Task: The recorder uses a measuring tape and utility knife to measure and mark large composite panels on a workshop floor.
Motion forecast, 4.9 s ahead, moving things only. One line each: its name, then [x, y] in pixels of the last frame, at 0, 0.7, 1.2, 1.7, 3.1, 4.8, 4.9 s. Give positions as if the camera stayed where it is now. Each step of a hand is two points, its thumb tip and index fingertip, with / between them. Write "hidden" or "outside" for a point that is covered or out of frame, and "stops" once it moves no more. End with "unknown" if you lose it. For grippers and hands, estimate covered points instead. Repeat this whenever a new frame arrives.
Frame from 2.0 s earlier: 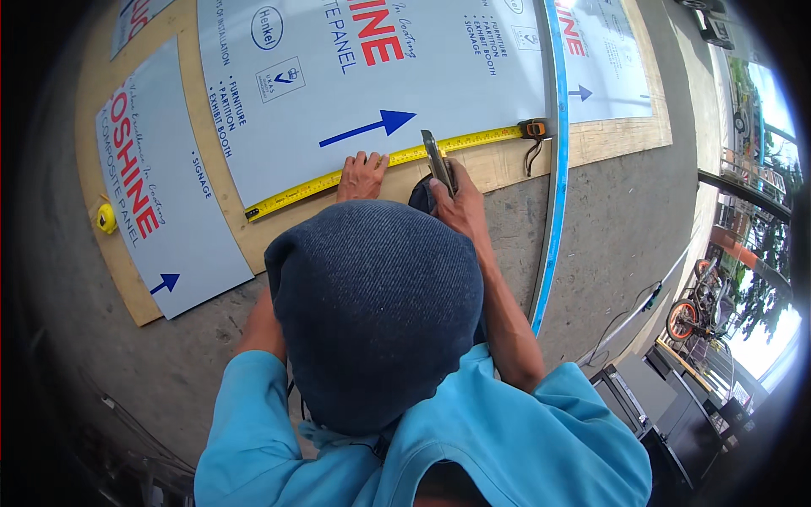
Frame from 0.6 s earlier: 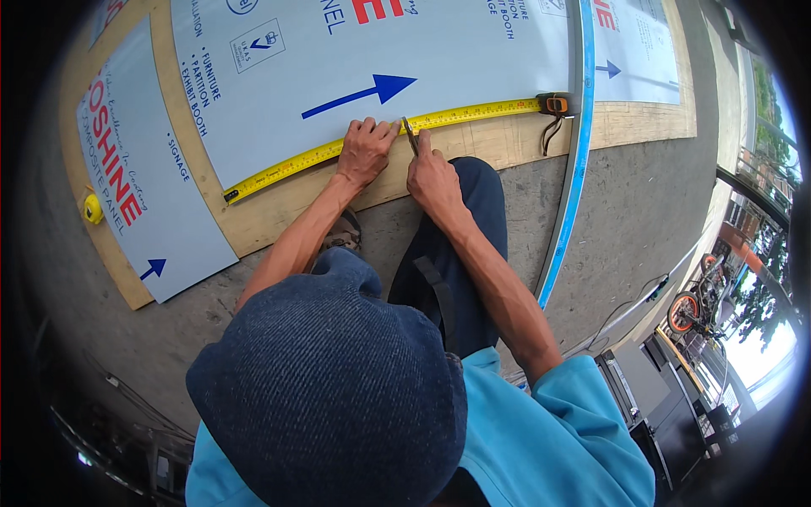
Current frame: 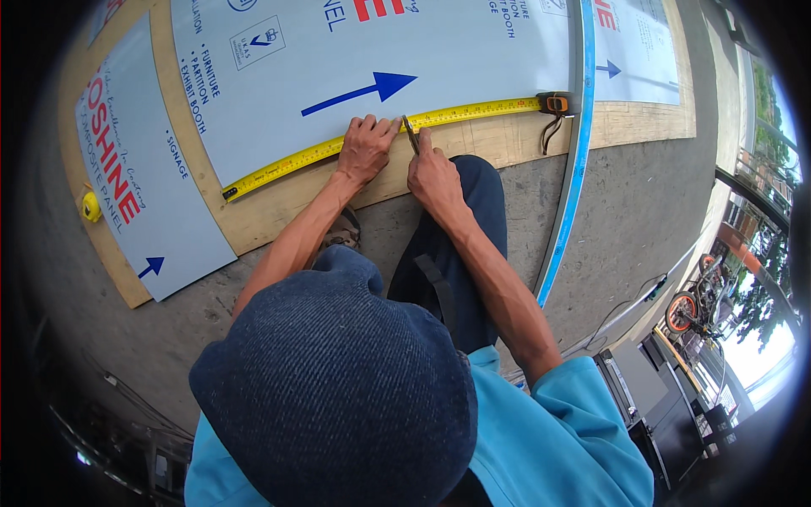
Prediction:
black and orange tape measure: [553, 104] [554, 104] [552, 102] [553, 101] [516, 100] outside outside
black and yellow utility knife: [412, 138] [412, 138] [409, 129] [410, 130] [534, 49] stops
left hand: [382, 139]/[398, 119] [382, 138]/[398, 119] [383, 138]/[394, 124] [384, 140]/[397, 125] [365, 142]/[364, 116] outside outside
right hand: [417, 160]/[429, 131] [418, 162]/[428, 132] [415, 155]/[425, 121] [417, 161]/[425, 126] [511, 108]/[536, 85] outside outside

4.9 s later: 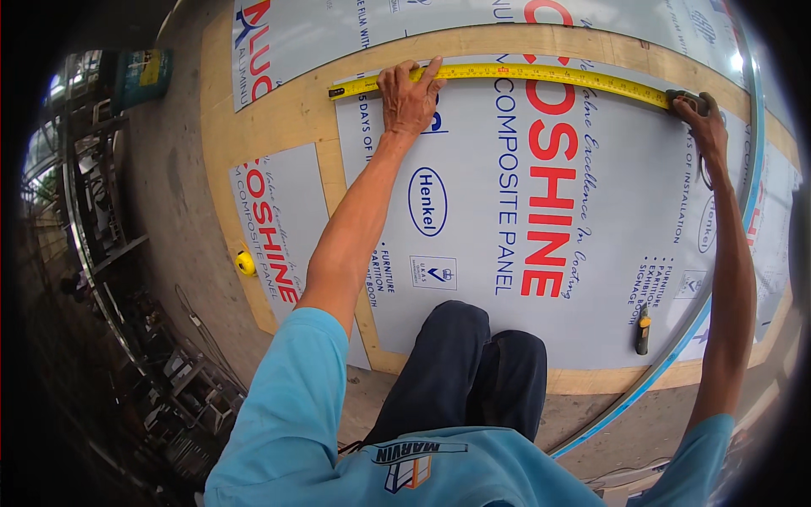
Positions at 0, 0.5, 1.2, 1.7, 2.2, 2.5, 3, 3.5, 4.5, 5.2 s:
black and orange tape measure: [684, 103] [651, 81] [686, 92] [685, 96] [683, 92] [693, 99] [687, 96] stops
black and yellow utility knife: [642, 331] [642, 331] [642, 331] [642, 331] [642, 331] [642, 331] [635, 327] [561, 102] [544, 97] [550, 98]
left hand: [448, 85]/[443, 63] [426, 81]/[417, 68] [441, 89]/[434, 69] [509, 101]/[501, 69] [508, 103]/[500, 72] [516, 104]/[510, 75] stops
right hand: [678, 102]/[700, 94] [642, 82]/[670, 72] [680, 94]/[699, 84] [667, 101]/[699, 84] [673, 84]/[692, 86] [700, 109]/[727, 118] [625, 335]/[647, 318] [554, 102]/[564, 107] [540, 92]/[549, 97] [540, 94]/[552, 90]

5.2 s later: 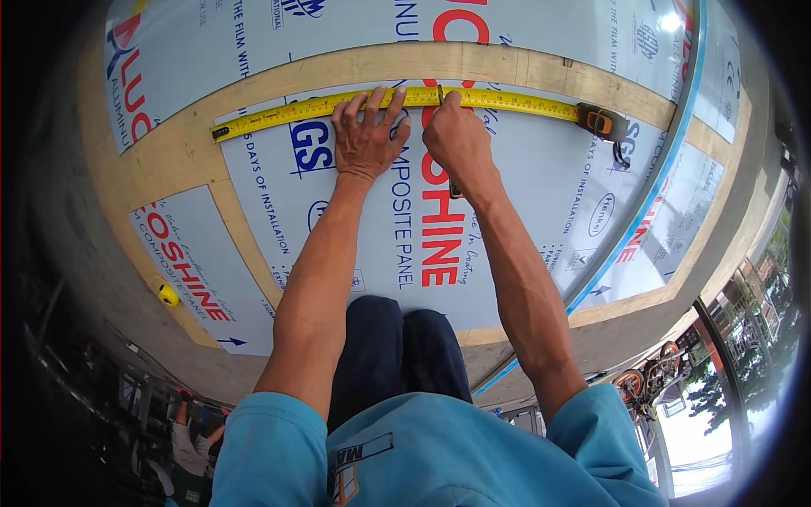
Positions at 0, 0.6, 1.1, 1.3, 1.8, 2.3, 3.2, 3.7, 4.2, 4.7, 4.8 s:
black and orange tape measure: [601, 122] [600, 125] [606, 123] [594, 120] [602, 125] [590, 120] [574, 118] [599, 125] [600, 107] [502, 85] [452, 88]
black and yellow utility knife: [447, 133] [449, 153] [467, 161] [466, 160] [473, 163] [454, 164] [555, 177] [594, 184] [597, 220] stops
left hand: [405, 122]/[404, 93] [404, 126]/[408, 102] [403, 121]/[417, 101] [387, 119]/[398, 100] [398, 114]/[403, 98] [384, 120]/[393, 95] [367, 112]/[370, 92] [382, 115]/[387, 90] stops
right hand: [437, 119]/[450, 112] [433, 122]/[445, 118] [451, 113]/[461, 111] [444, 112]/[453, 108] [450, 108]/[459, 106] [435, 115]/[445, 112] [410, 106]/[419, 104] [590, 179]/[601, 177] [578, 102]/[610, 91] [482, 90]/[514, 70] [431, 95]/[466, 70]

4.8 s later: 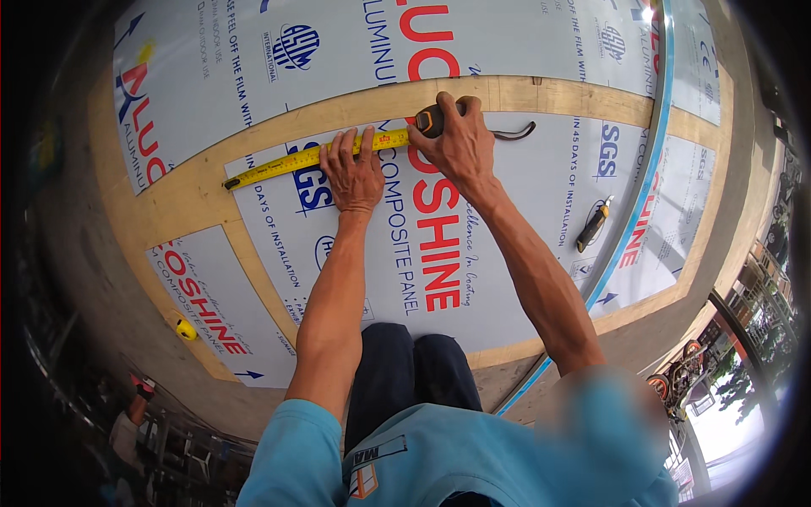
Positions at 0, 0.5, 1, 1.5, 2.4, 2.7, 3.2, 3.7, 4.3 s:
black and orange tape measure: [432, 122] [383, 104] [556, 317] [551, 310] [553, 318] stops
long blue aluminum straightedge: [649, 177] [649, 177] [649, 177] [649, 177] [607, 299] [550, 374] [461, 376] [431, 371] [430, 333]
left hand: [374, 153]/[371, 130] [371, 145]/[349, 121] unknown
right hand: [414, 131]/[443, 104] [390, 82]/[407, 75] [549, 312]/[561, 300] [542, 312]/[562, 293] [553, 352]/[571, 348] [477, 397]/[499, 392] [435, 399]/[454, 394] [438, 401]/[460, 392] [434, 383]/[459, 376]

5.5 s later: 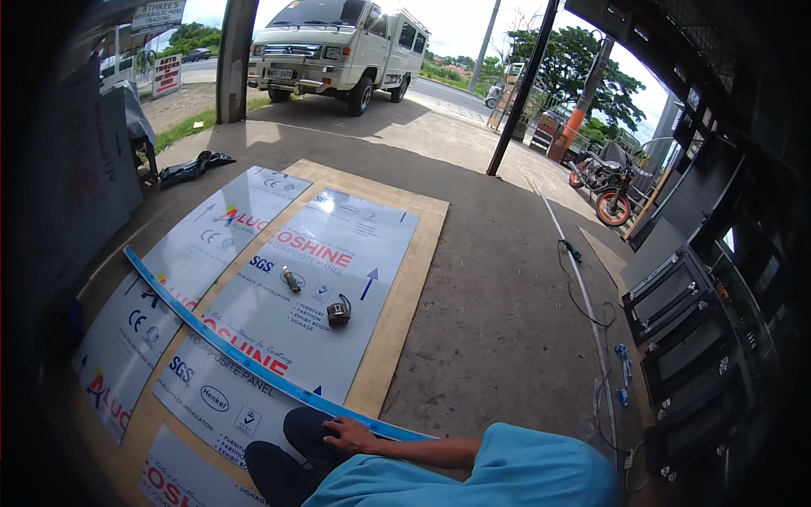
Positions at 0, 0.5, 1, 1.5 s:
long blue aluminum straightedge: [234, 354] [265, 375] [286, 390] [292, 419]
left hand: [367, 362]/[356, 361] outside [233, 444]/[224, 448] [238, 357]/[210, 352]
right hand: [326, 439]/[324, 424] [333, 438]/[332, 424] [366, 434]/[364, 413] [362, 437]/[358, 416]

